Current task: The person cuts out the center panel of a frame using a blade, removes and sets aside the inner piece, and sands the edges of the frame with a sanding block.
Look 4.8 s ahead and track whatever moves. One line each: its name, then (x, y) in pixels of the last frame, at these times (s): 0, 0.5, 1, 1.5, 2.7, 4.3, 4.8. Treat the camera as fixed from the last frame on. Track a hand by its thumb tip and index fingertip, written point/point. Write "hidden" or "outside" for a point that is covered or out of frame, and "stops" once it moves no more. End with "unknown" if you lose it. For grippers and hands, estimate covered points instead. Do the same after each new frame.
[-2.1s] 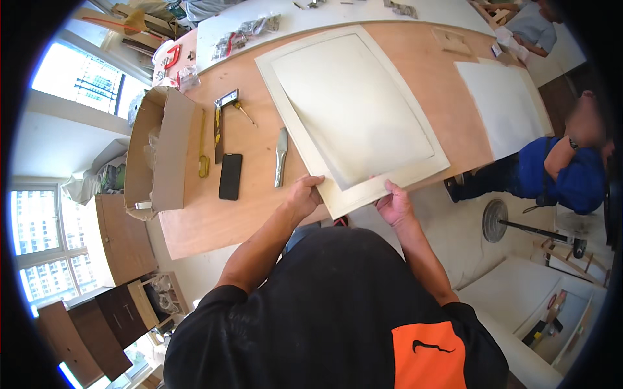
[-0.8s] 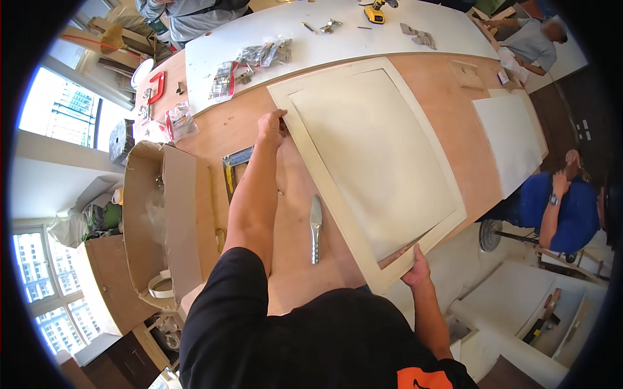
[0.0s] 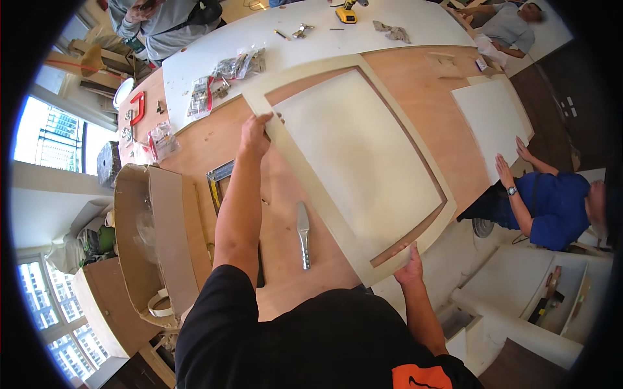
cream rectangular laminate frame: (355, 160) (390, 171) (424, 205) (444, 217) (436, 198) (489, 212) (489, 212)
cream laminate panel with grey back: (358, 160) (358, 160) (358, 160) (357, 159) (397, 250) hidden (445, 119)
left hand: (271, 110)/(275, 107) (294, 163)/(302, 164) (362, 254)/(356, 236) (367, 250)/(372, 235) (397, 351)/(406, 348) unknown
right hand: (416, 240)/(407, 242) (479, 233)/(467, 219) (470, 233)/(451, 226) (473, 226)/(452, 220) (489, 198)/(472, 197) (442, 221)/(462, 200) (507, 308)/(512, 290)

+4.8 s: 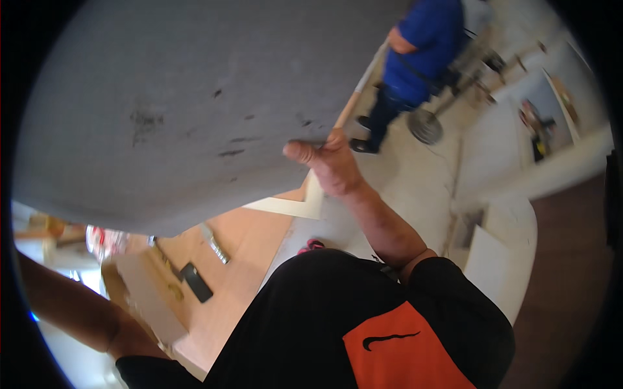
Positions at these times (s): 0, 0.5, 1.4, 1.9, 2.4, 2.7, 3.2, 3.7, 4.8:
cream rectangular laminate frame: (287, 199) (287, 199) (287, 199) (287, 199) (287, 199) (287, 199) (287, 199) (287, 199) (309, 127)
cream laminate panel with grey back: (185, 102) (468, 122) (549, 216) (561, 280) (543, 331) (515, 361) (484, 375) (476, 366) hidden
right hand: (286, 147)/(283, 132) (479, 198)/(484, 186) (504, 239)/(506, 238) (548, 327)/(544, 334) (533, 344)/(535, 346) (496, 368)/(496, 369) (472, 386)/(473, 388) (473, 381)/(471, 384) (440, 226)/(442, 227)

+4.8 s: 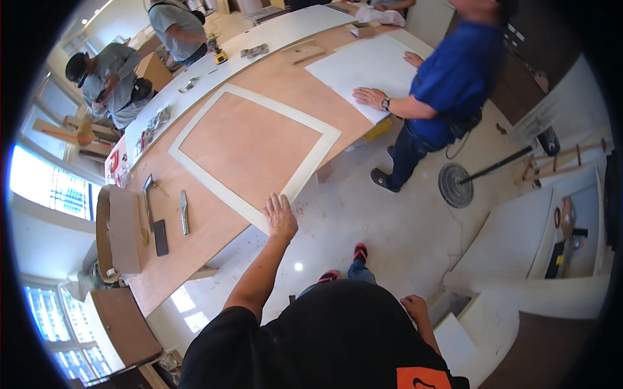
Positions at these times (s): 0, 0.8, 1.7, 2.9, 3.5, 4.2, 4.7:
cream rectangular laminate frame: (251, 151) (257, 141) (229, 143) (240, 143) (245, 144) stops
left hand: (289, 213)/(282, 195) (286, 231)/(282, 212) (256, 219)/(252, 205) (248, 228)/(245, 217) (265, 235)/(256, 221) (300, 236)/(294, 238) (305, 231)/(297, 230)
right hand: (401, 297)/(405, 298) (379, 180)/(378, 184) (326, 161)/(330, 163) (311, 177)/(300, 164) (325, 185)/(322, 171) (402, 238)/(410, 238) (400, 232)/(392, 245)

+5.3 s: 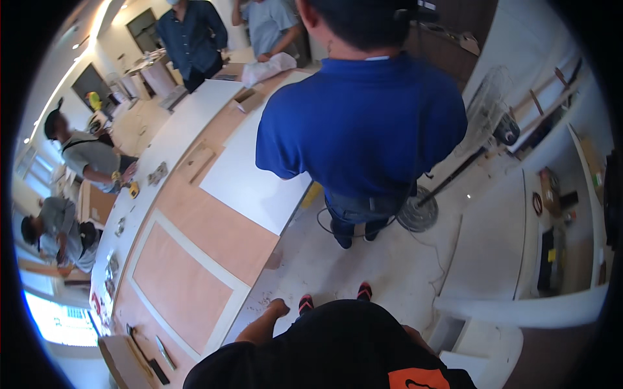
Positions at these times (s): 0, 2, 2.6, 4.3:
left hand: (290, 308)/(283, 306) (317, 320)/(310, 319) (319, 302)/(309, 302) (355, 94)/(350, 100)
right hand: (388, 321)/(387, 329) (411, 286)/(415, 288) (411, 288)/(414, 291) (396, 121)/(401, 129)

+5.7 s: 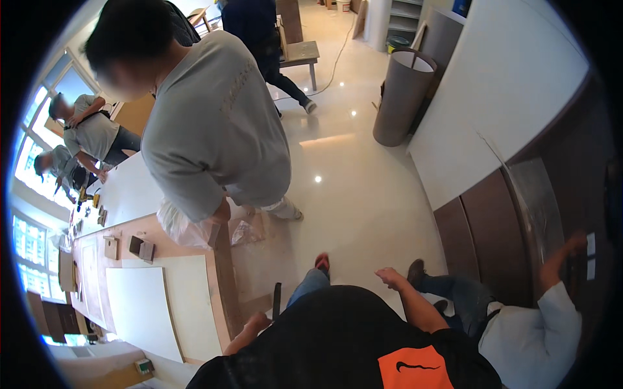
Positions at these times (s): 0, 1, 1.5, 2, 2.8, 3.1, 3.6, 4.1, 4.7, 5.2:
left hand: (272, 318)/(266, 318) (301, 174)/(296, 177) (309, 152)/(304, 157) (316, 73)/(312, 75) (319, 60)/(318, 63) (327, 56)/(326, 59) (325, 16)/(323, 18) (314, 32)/(313, 35) (295, 22)/(293, 26) (325, 25)/(327, 26)
right hand: (374, 268)/(376, 272) (372, 138)/(370, 149) (353, 78)/(355, 86) (373, 51)/(374, 56) (375, 38)/(377, 41) (377, 46)/(381, 49) (368, 28)/(371, 31) (349, 13)/(351, 15) outside outside

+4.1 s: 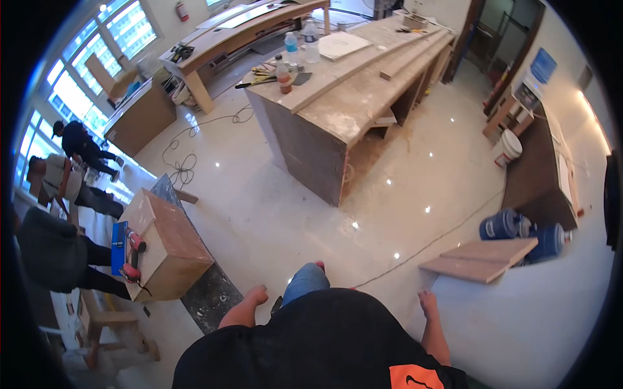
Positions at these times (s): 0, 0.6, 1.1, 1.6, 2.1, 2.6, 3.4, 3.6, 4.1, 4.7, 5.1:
dark grey sanding block: (303, 78) (303, 78) (303, 83) (313, 59) (277, 220) (219, 305) (167, 362) (152, 362) (135, 367) (123, 386) (118, 385)
left hand: (265, 295)/(266, 292) (278, 225)/(274, 226) (286, 313)/(283, 318) (335, 305)/(337, 313) (328, 350)/(331, 351) (310, 370)/(316, 372) outside outside outside outside outside
right hand: (420, 288)/(423, 291) (355, 128)/(359, 125) (301, 79)/(310, 76) (309, 61)/(319, 64) (274, 218)/(278, 214) (214, 305)/(218, 296) (162, 363)/(164, 358) (150, 364)/(152, 361) (134, 368)/(134, 366) (121, 386)/(122, 384) (117, 385)/(117, 384)

